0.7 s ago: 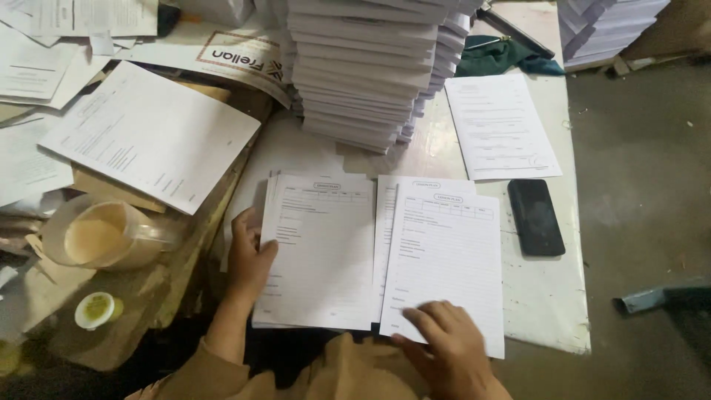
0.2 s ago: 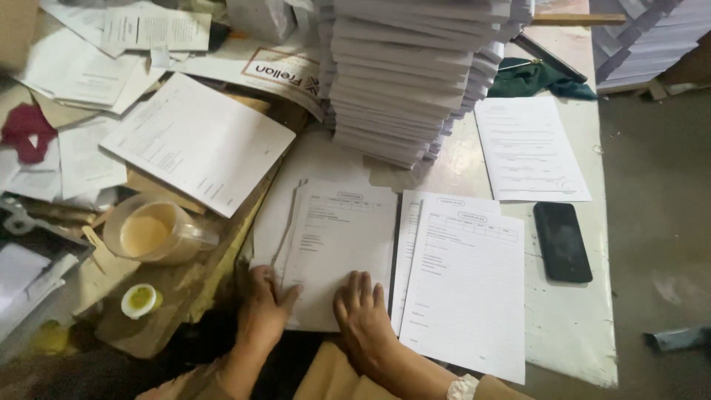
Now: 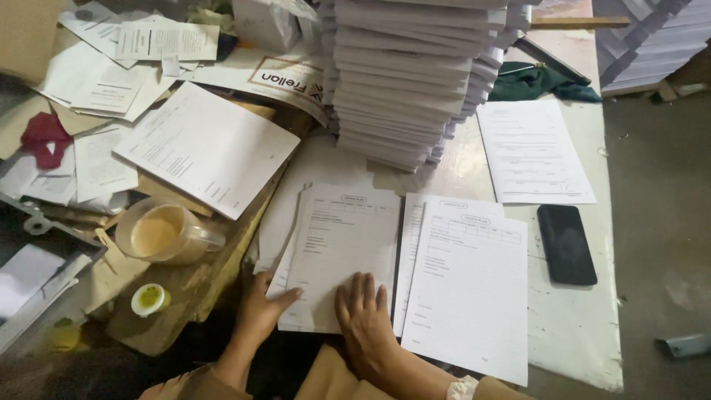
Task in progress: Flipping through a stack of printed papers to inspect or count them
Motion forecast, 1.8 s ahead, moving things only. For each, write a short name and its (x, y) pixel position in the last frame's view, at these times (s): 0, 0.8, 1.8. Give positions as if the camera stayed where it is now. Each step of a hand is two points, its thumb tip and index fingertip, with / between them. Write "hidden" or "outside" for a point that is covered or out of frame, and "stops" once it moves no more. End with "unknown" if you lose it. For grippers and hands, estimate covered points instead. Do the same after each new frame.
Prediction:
bundle of white printed forms: (342, 259) (408, 242) (453, 302)
left hand: (298, 292)/(283, 283) (313, 230)/(295, 210) (388, 288)/(374, 267)
right hand: (344, 328)/(341, 287) (450, 280)/(449, 252) (521, 340)/(518, 323)

